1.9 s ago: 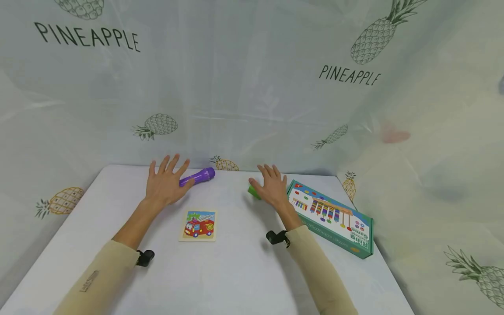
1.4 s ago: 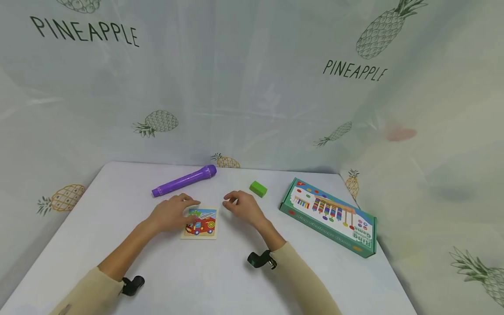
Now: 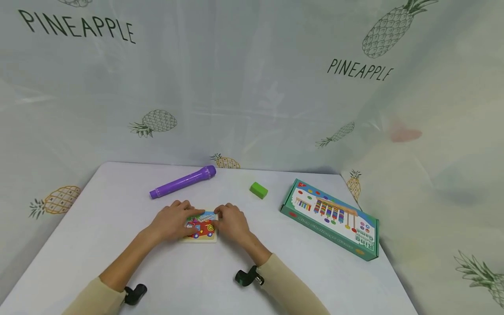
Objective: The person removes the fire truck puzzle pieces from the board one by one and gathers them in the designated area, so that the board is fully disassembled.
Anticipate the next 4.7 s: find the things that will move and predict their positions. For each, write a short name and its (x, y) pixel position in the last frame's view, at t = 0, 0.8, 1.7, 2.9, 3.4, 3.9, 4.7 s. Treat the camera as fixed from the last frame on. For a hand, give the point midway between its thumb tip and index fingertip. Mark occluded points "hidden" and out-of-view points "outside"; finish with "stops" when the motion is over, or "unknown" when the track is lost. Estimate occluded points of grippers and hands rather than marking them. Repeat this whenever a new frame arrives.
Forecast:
blue sky corner puzzle piece with ladder: (210, 216) (211, 216) (210, 215) (244, 210) (249, 212) stops
right hand: (212, 220) (212, 219) (213, 214) (248, 209) (253, 211) stops

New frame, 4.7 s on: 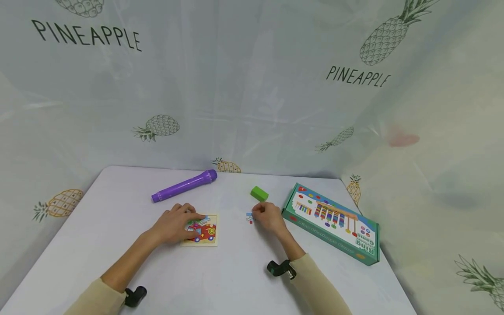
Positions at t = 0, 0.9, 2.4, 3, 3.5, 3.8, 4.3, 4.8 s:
right hand: (253, 214) (207, 225) (205, 222) (205, 222) (205, 222) (205, 221) stops

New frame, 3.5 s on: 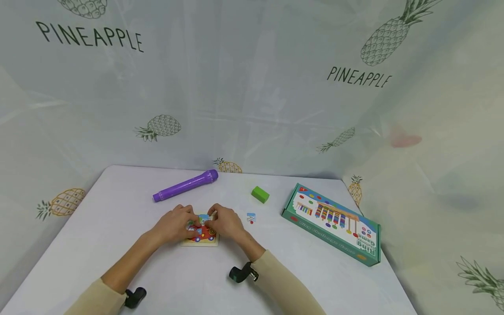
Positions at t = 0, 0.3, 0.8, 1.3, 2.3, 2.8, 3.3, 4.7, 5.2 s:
blue and green edge puzzle piece with ladder: (203, 219) (203, 218) (202, 218) (204, 217) (237, 216) (237, 216) (238, 217) stops
right hand: (206, 222) (206, 221) (204, 219) (206, 217) (239, 214) (240, 216) (240, 216) (231, 213) (204, 222)

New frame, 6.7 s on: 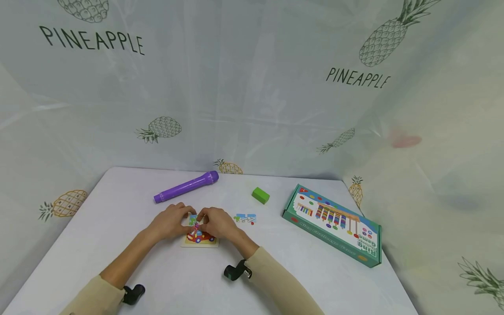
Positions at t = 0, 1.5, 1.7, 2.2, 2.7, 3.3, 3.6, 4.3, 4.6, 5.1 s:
corner puzzle piece with green tree: (193, 220) (200, 215) (209, 210) (225, 215) (226, 216) stops
right hand: (197, 227) (203, 213) (211, 209) (228, 213) (229, 214) stops

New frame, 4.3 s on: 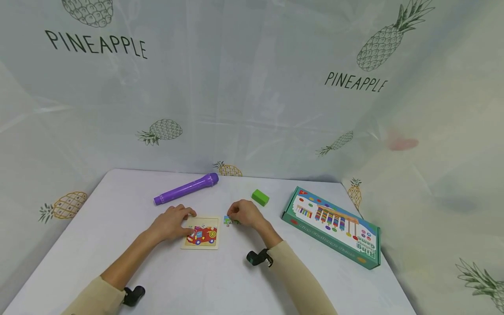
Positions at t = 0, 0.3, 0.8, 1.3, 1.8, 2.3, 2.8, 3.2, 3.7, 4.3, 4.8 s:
left hand: (193, 228) (193, 228) (193, 227) (193, 229) (196, 233) (198, 235) (199, 236) (199, 237) stops
right hand: (229, 218) (229, 218) (230, 219) (228, 218) (214, 232) (213, 236) (213, 235) (212, 236) (211, 236) (212, 231) (213, 229)

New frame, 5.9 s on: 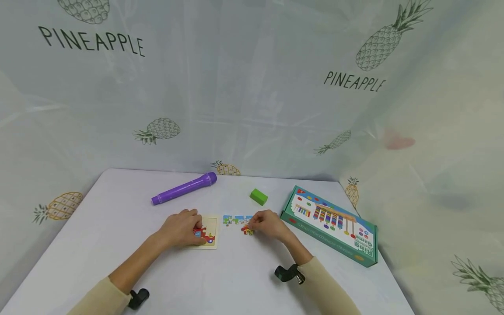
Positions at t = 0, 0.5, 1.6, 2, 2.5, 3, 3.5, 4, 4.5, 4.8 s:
right hand: (251, 229) (254, 231) (254, 231) (245, 226) (213, 232) (200, 234) (200, 234) (200, 232) (202, 228) (208, 224)

